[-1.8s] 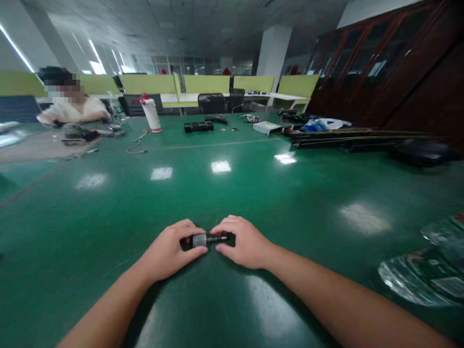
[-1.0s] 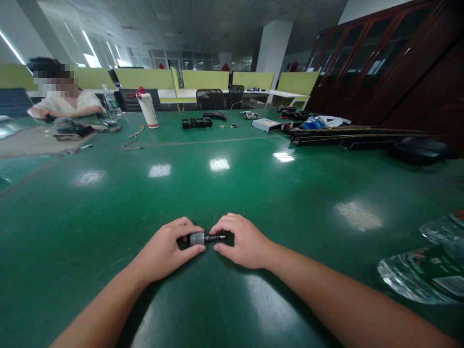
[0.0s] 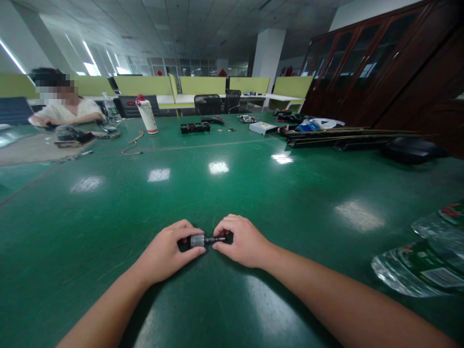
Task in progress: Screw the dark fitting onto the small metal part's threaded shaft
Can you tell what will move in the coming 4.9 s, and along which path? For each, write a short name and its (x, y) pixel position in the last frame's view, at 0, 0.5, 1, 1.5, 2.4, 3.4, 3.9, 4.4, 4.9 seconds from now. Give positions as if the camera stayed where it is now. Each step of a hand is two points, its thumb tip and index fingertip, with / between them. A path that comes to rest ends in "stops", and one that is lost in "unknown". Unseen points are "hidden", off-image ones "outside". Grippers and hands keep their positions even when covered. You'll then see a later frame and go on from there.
dark ribbed fitting: (215, 240) (226, 232) (229, 227) (216, 238) (216, 239) (229, 224) (221, 233) (215, 239) (215, 238)
right hand: (216, 245)/(216, 241) (221, 237)/(220, 235) (228, 231)/(224, 228) (219, 241)/(209, 231) (214, 249)/(207, 240) (228, 228)/(224, 225) (221, 237)/(212, 232) (219, 244)/(207, 233) (217, 250)/(206, 239)

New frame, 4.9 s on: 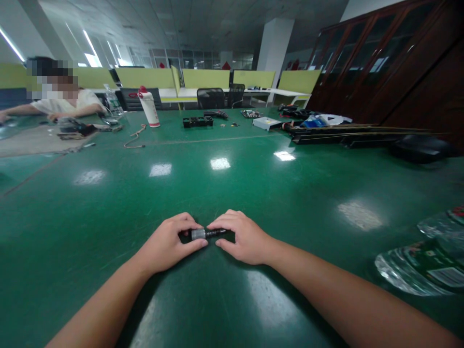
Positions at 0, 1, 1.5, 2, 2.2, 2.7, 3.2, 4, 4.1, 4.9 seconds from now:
dark ribbed fitting: (216, 232) (216, 234) (216, 234) (216, 234) (218, 233) (225, 228) (231, 222) (217, 232) stops
right hand: (218, 244)/(207, 232) (216, 244)/(209, 234) (216, 243)/(210, 234) (217, 241)/(214, 235) (219, 237)/(215, 235) (224, 233)/(220, 230) (228, 226)/(224, 224) (220, 237)/(211, 233) (219, 237)/(211, 233) (217, 240)/(211, 235)

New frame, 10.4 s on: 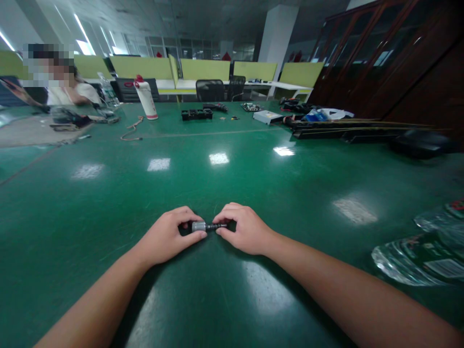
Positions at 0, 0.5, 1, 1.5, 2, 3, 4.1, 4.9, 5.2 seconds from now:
dark ribbed fitting: (217, 226) (230, 214) (226, 218) (225, 220) (215, 226) (216, 227) (215, 227) (227, 220) (229, 216)
left hand: (206, 234)/(206, 228) (205, 232)/(203, 227) (204, 232)/(201, 228) (204, 228)/(202, 225) (203, 232)/(204, 225) (205, 234)/(206, 229) (201, 236)/(198, 230) stops
right hand: (219, 230)/(214, 228) (230, 218)/(223, 216) (226, 222)/(219, 220) (223, 223)/(218, 222) (218, 232)/(209, 224) (213, 235)/(210, 228) (216, 232)/(215, 228) (224, 223)/(221, 220) (226, 221)/(223, 217)

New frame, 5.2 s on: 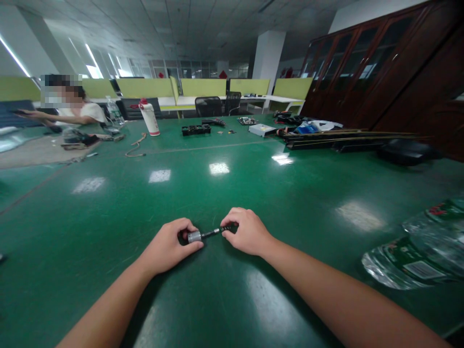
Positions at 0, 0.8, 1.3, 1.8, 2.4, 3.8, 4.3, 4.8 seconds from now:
dark ribbed fitting: (228, 227) (212, 236) (214, 236) stops
right hand: (225, 231)/(222, 228) (219, 247)/(205, 232) (214, 244)/(210, 233) (213, 246)/(210, 238) (215, 245)/(212, 239) stops

